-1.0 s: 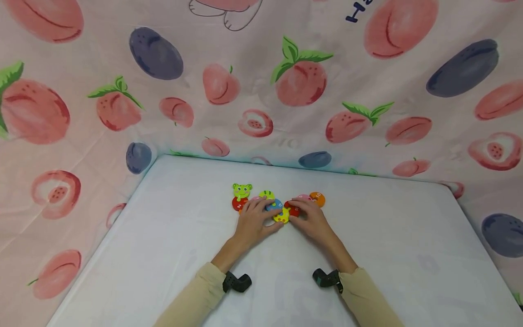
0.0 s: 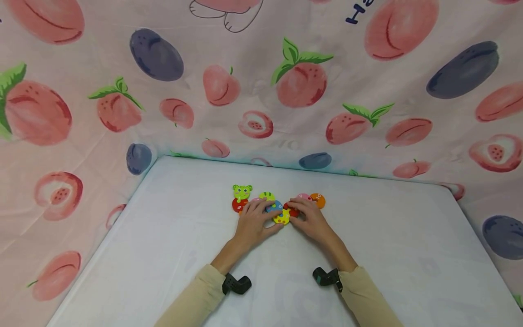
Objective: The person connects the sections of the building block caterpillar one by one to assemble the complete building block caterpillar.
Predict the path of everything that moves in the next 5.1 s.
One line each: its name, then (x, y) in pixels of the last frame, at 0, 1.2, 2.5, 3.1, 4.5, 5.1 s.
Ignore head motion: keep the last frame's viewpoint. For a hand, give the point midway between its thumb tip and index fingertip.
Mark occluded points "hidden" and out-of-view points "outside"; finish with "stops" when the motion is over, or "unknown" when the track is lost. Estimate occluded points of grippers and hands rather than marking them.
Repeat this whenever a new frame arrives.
right hand: (289, 211) (298, 206) (305, 202) (306, 202) (303, 204) (302, 206)

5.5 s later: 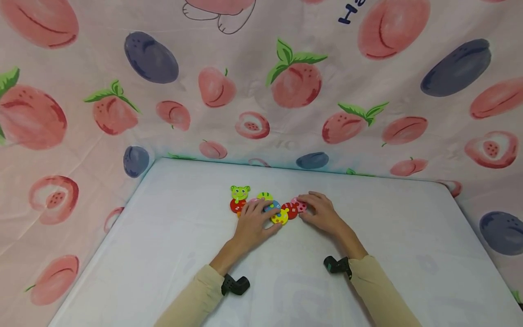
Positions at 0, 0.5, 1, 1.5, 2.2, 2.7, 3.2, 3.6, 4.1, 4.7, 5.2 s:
caterpillar block chain with green head: (258, 205) (258, 205) (258, 205) (258, 205) (258, 205) (258, 205) (258, 205) (258, 205) (258, 205) (261, 206) (271, 219)
red caterpillar block: (290, 211) (290, 211) (290, 211) (290, 211) (290, 211) (290, 211) (290, 211) (290, 211) (290, 211) (293, 211) (304, 224)
pink caterpillar block: (299, 205) (299, 204) (299, 204) (299, 204) (299, 204) (299, 204) (299, 204) (299, 204) (299, 204) (302, 205) (313, 217)
orange caterpillar tail block: hidden hidden (317, 201) (313, 211) (309, 214) (308, 214) (308, 214) (308, 214) (307, 214) (311, 215) (323, 228)
right hand: (299, 207) (305, 202) (314, 200) (308, 208) (306, 212) (305, 211) (305, 212) (304, 212) (304, 212) (307, 212) (320, 225)

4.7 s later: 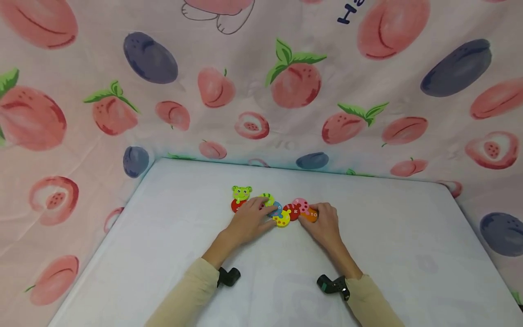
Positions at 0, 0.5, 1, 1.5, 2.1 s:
caterpillar block chain with green head: (261, 206) (271, 220) (272, 224) stops
red caterpillar block: (293, 212) (304, 224) (307, 230) stops
pink caterpillar block: (302, 205) (313, 217) (317, 223) stops
orange caterpillar tail block: (311, 215) (323, 228) (326, 234) stops
left hand: (276, 214) (268, 224) (270, 230) (271, 235) (271, 237)
right hand: (306, 212) (319, 226) (321, 233) (303, 251) unknown

